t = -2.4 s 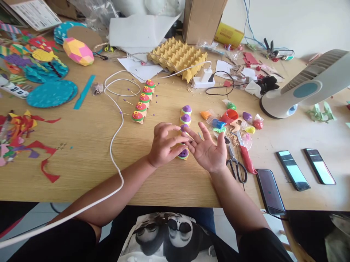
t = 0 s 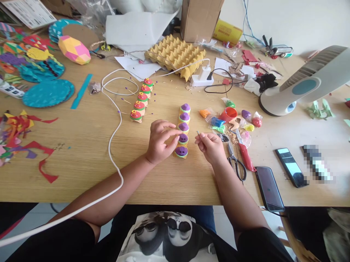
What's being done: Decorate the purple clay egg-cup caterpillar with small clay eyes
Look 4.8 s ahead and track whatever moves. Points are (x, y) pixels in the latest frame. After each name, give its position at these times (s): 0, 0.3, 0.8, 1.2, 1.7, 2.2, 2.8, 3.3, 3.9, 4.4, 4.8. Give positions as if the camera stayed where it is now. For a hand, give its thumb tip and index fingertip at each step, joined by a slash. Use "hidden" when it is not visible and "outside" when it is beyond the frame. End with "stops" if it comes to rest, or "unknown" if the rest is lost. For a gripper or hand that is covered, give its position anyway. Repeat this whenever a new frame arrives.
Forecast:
left hand: (178, 136)/(181, 133) (178, 135)/(181, 134) (180, 137)/(182, 135) (187, 146)/(188, 141) (185, 144)/(186, 142) (185, 144)/(186, 143) (185, 144)/(187, 141) (184, 144)/(185, 144) (184, 144)/(185, 144) (184, 142)/(185, 142) (186, 146)/(186, 143)
right hand: (200, 132)/(196, 139) (198, 133)/(195, 140) (197, 134)/(193, 140) (188, 145)/(189, 154) (188, 145)/(187, 145) (187, 145)/(187, 150) (187, 145)/(187, 146) stops

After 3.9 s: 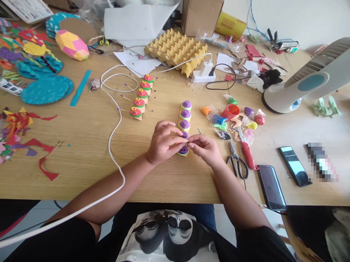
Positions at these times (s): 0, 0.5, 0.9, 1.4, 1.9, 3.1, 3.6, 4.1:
right hand: (187, 145)/(187, 142) (189, 143)/(189, 143) (189, 143)/(190, 144) (189, 142)/(190, 149) (188, 143)/(191, 152) (190, 142)/(190, 150) (190, 142)/(190, 145) (191, 142)/(190, 145)

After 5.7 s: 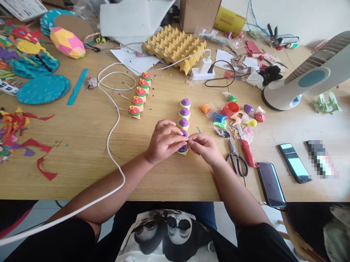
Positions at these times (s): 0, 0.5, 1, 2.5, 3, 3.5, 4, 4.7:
right hand: (188, 142)/(187, 142) (188, 141)/(188, 142) (189, 142)/(188, 143) (187, 142)/(188, 142) (186, 142)/(187, 142) (188, 140)/(188, 141) (195, 137)/(197, 142) (187, 141)/(187, 141)

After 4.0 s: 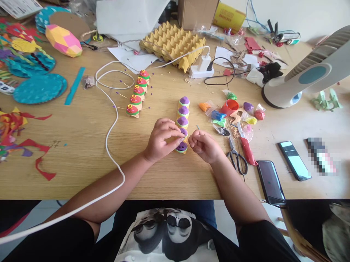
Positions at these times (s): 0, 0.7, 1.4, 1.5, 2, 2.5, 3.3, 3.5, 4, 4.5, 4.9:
tiny black clay eye: (186, 138) (186, 137) (192, 128) (193, 127) (185, 122) stops
left hand: (183, 136)/(184, 137) (184, 138)/(186, 138) (177, 127)/(180, 119) (176, 125)/(180, 117) (178, 126)/(184, 117) (178, 126)/(184, 118) (179, 126)/(184, 118) stops
right hand: (194, 135)/(196, 140) (186, 139)/(186, 140) (191, 128)/(193, 131) (193, 127)/(194, 130) (185, 124)/(185, 126) (184, 125)/(186, 127) (182, 122)/(187, 123) stops

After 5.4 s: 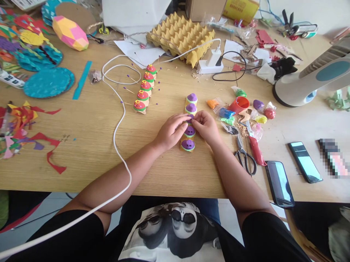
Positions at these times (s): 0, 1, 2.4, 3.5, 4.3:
small black clay strip: hidden hidden (192, 131) (199, 129) (198, 127)
left hand: (188, 124)/(193, 118) (190, 129)/(191, 122) (190, 131)/(191, 132) (185, 127)/(189, 126) (186, 128)/(190, 127)
right hand: (190, 121)/(194, 120) (202, 123)/(207, 117) (192, 133)/(191, 132) (202, 125)/(198, 129) (203, 125)/(197, 129)

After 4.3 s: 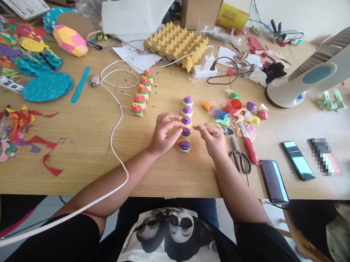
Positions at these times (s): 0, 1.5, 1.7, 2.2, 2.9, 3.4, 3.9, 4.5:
small black clay strip: (194, 127) (193, 130) (194, 130) (192, 130) (189, 134) stops
left hand: (182, 128)/(185, 128) (187, 133)/(187, 127) (187, 133)/(187, 127) (187, 133)/(188, 128) (187, 132)/(189, 131) (189, 137)/(190, 134) (187, 134)/(190, 133) (189, 136)/(189, 135)
right hand: (198, 125)/(193, 130) (195, 129)/(191, 137) (198, 127)/(192, 136) (193, 130)/(191, 131) (190, 135)/(188, 139) stops

